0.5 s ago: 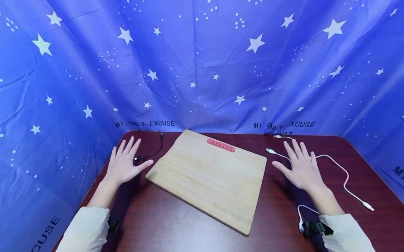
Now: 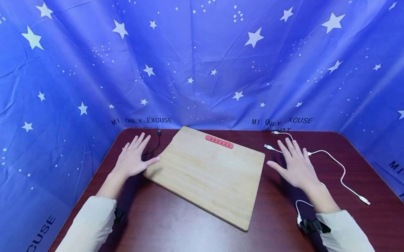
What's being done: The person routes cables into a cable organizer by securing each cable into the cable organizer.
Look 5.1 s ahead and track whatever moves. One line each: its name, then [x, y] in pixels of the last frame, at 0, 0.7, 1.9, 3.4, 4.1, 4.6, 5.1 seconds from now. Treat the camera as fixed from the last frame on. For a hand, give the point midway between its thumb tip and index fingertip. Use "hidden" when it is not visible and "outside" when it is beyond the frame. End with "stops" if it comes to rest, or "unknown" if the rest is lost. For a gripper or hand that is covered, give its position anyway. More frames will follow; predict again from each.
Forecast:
right hand: [277, 152] [259, 165] [241, 184] [248, 181] [250, 178] [251, 176] [252, 174]

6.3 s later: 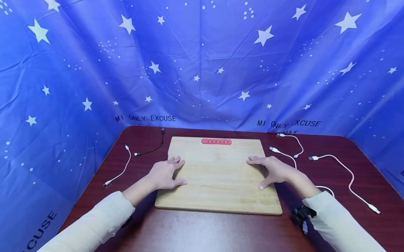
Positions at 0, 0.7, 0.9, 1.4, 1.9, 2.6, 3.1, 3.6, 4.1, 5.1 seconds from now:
left hand: [188, 173] [188, 173] [188, 172] [189, 172] [189, 172] [189, 171] [185, 164] [177, 154] [169, 147] [165, 138]
right hand: [256, 177] [258, 178] [258, 178] [259, 178] [259, 178] [259, 179] [257, 174] [251, 175] [243, 176] [226, 179]

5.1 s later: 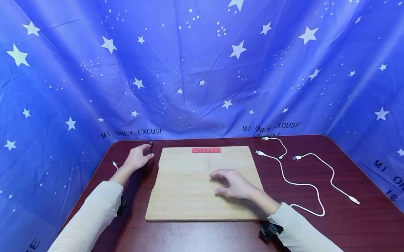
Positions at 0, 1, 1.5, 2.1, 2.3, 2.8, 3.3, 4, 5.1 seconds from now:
short black USB cable: [151, 149] [151, 149] [153, 143] [157, 143] [160, 144] [161, 148] [162, 154] [166, 164] [186, 172]
left hand: [153, 150] [152, 148] [151, 146] [153, 149] [154, 150] [158, 147] [159, 144] [164, 145] [178, 143]
right hand: [215, 185] [201, 183] [199, 179] [193, 175] [190, 173] [186, 171] [180, 165] [176, 163] [177, 162]

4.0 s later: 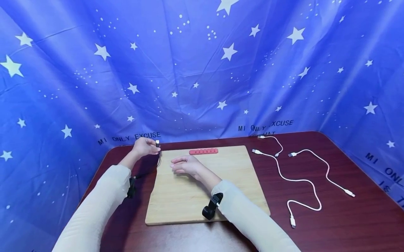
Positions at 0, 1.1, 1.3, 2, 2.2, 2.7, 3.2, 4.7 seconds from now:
short black USB cable: [159, 161] [174, 165] [175, 165] [179, 160] [179, 161] [184, 163] [185, 165] [195, 160]
left hand: [161, 148] [175, 145] [176, 143] [177, 139] [179, 140] [181, 142] [184, 143] [193, 139]
right hand: [173, 165] [175, 164] [176, 165] [180, 171] [181, 173] [186, 175] [189, 177] [200, 172]

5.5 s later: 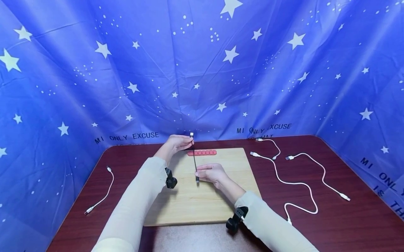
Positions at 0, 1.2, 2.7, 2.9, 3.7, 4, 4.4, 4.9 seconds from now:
left hand: [195, 139] [196, 141] [198, 148] [198, 148] [196, 148] [194, 146] [186, 145] [175, 151]

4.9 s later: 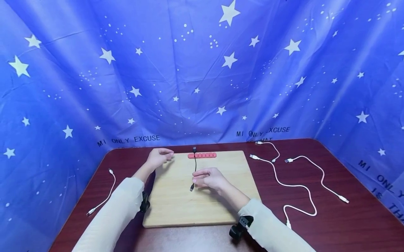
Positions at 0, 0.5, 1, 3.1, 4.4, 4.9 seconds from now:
short white USB cable: [110, 194] [110, 194] [110, 194] [117, 189] [123, 188] [133, 187]
left hand: [175, 154] [166, 158] [155, 164] [112, 176] [118, 175] [132, 172]
right hand: [196, 179] [190, 180] [188, 180] [176, 186] [160, 187] [160, 187]

